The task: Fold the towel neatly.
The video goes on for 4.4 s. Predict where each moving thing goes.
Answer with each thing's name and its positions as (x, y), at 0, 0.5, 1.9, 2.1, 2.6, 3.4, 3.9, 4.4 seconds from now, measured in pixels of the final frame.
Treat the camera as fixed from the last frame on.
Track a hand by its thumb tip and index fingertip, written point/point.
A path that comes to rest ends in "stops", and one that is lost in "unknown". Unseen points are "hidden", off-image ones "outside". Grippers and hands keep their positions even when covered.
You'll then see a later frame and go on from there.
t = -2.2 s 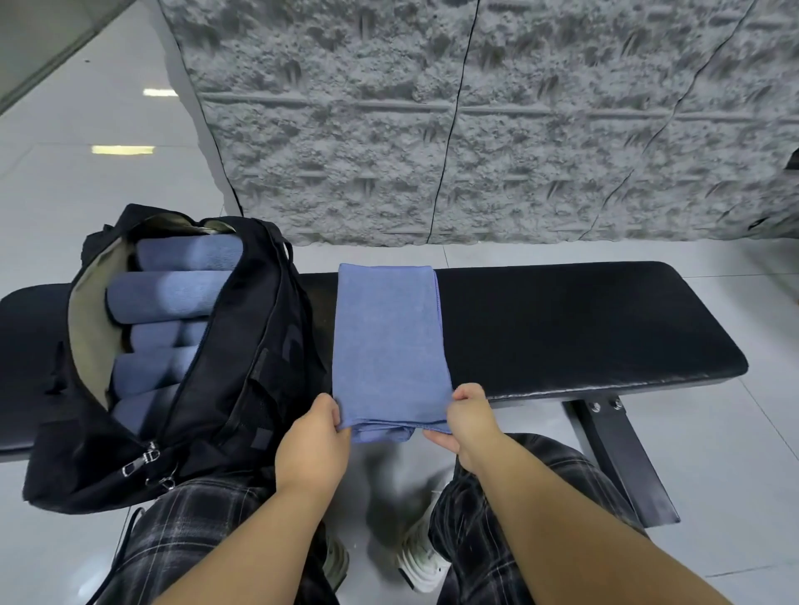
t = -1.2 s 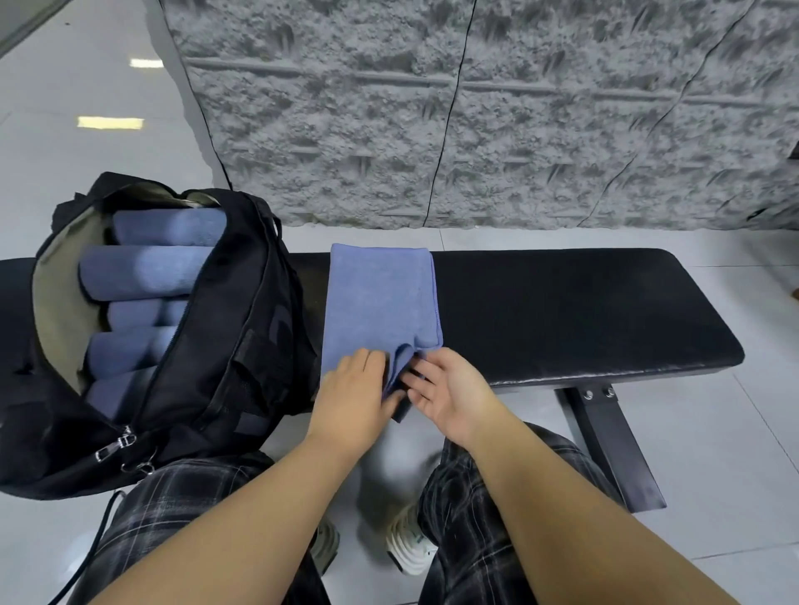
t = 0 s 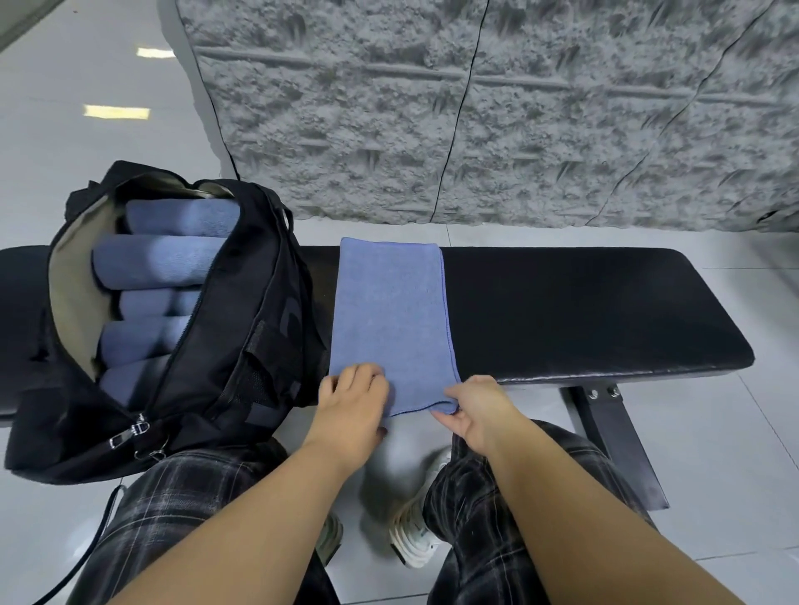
left hand: (374, 455)/(378, 405) (352, 409)/(350, 391) (328, 401)/(355, 386) (365, 422)/(362, 390) (354, 369)/(366, 365) (389, 376)/(381, 362) (386, 383)/(388, 369) (377, 363)/(388, 350)
right hand: (441, 400)/(443, 387) (452, 404)/(435, 379) (458, 384)/(429, 365) (438, 421)/(439, 398) (455, 369)/(437, 353) (427, 381)/(431, 363) (433, 347)/(432, 341) (411, 361)/(414, 330)

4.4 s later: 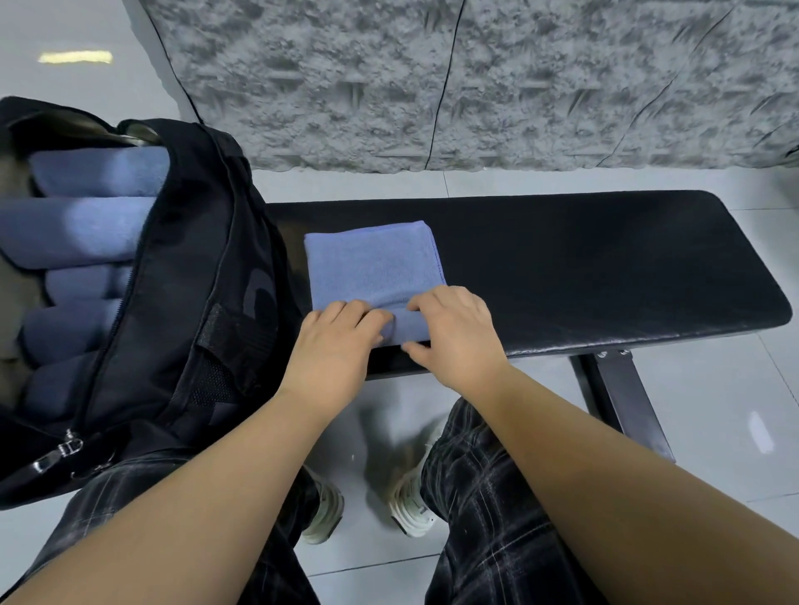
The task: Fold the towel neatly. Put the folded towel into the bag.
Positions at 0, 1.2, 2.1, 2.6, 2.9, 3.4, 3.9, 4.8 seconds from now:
blue towel: (376, 286) (383, 300) (387, 284) (379, 257) (379, 259) (342, 241) (192, 172) (158, 278)
black duffel bag: (130, 302) (130, 302) (130, 302) (130, 302) (130, 302) (130, 302) (130, 302) (55, 318)
left hand: (367, 341)/(379, 325) (359, 356)/(383, 317) (360, 301)/(344, 265) (337, 286)/(325, 242) (357, 276)/(360, 297) (357, 257)/(349, 230) (86, 212)/(90, 194) outside
right hand: (406, 337)/(409, 301) (430, 308)/(417, 309) (373, 335)/(393, 275) (363, 286)/(373, 240) (378, 270)/(385, 256) (346, 281)/(360, 252) (100, 189)/(152, 141) (168, 297)/(126, 238)

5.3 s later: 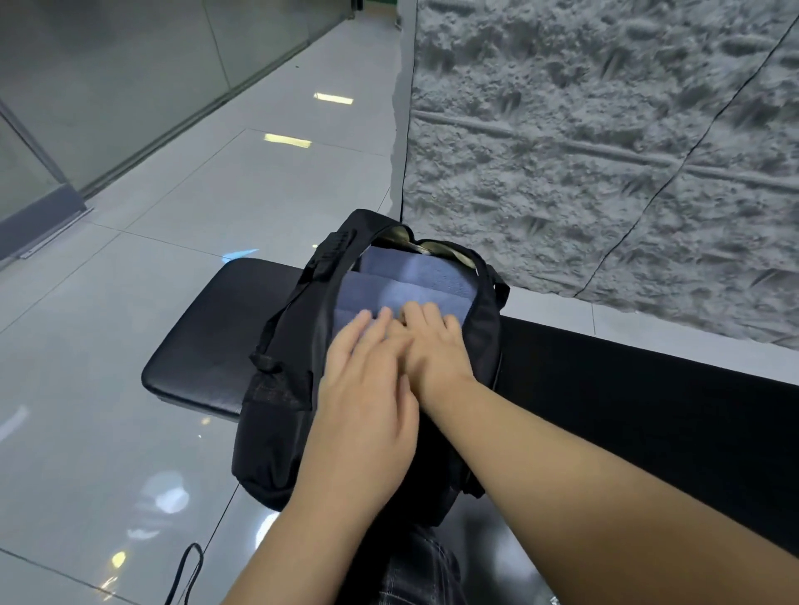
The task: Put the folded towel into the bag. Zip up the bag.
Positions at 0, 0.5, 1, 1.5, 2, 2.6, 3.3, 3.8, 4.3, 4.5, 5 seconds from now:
blue towel: (397, 337) (362, 337) (380, 340) (395, 344) (395, 344) (395, 344) (395, 344) (395, 344) hidden hidden hidden
black duffel bag: (368, 368) (397, 364) (444, 338) (437, 380) (395, 424) (379, 460) (373, 412) (370, 383) (360, 377) (361, 376) (368, 356)
left hand: (400, 374)/(416, 341) (428, 313)/(432, 273) (452, 306)/(440, 271) (399, 375)/(410, 331) (321, 478)/(354, 439) (348, 496)/(344, 488) (359, 527)/(344, 501) (364, 499)/(346, 500) (356, 511)/(336, 515) (354, 507)/(337, 509) (421, 359)/(373, 339)
right hand: (390, 345)/(386, 322) (451, 350)/(469, 355) (469, 317)/(498, 333) (493, 391)/(460, 375) (369, 511)/(362, 481) (343, 516)/(355, 472) (371, 511)/(363, 494) (389, 460)/(365, 447) (445, 341)/(423, 329) (434, 339)/(407, 328) (420, 348)/(410, 338)

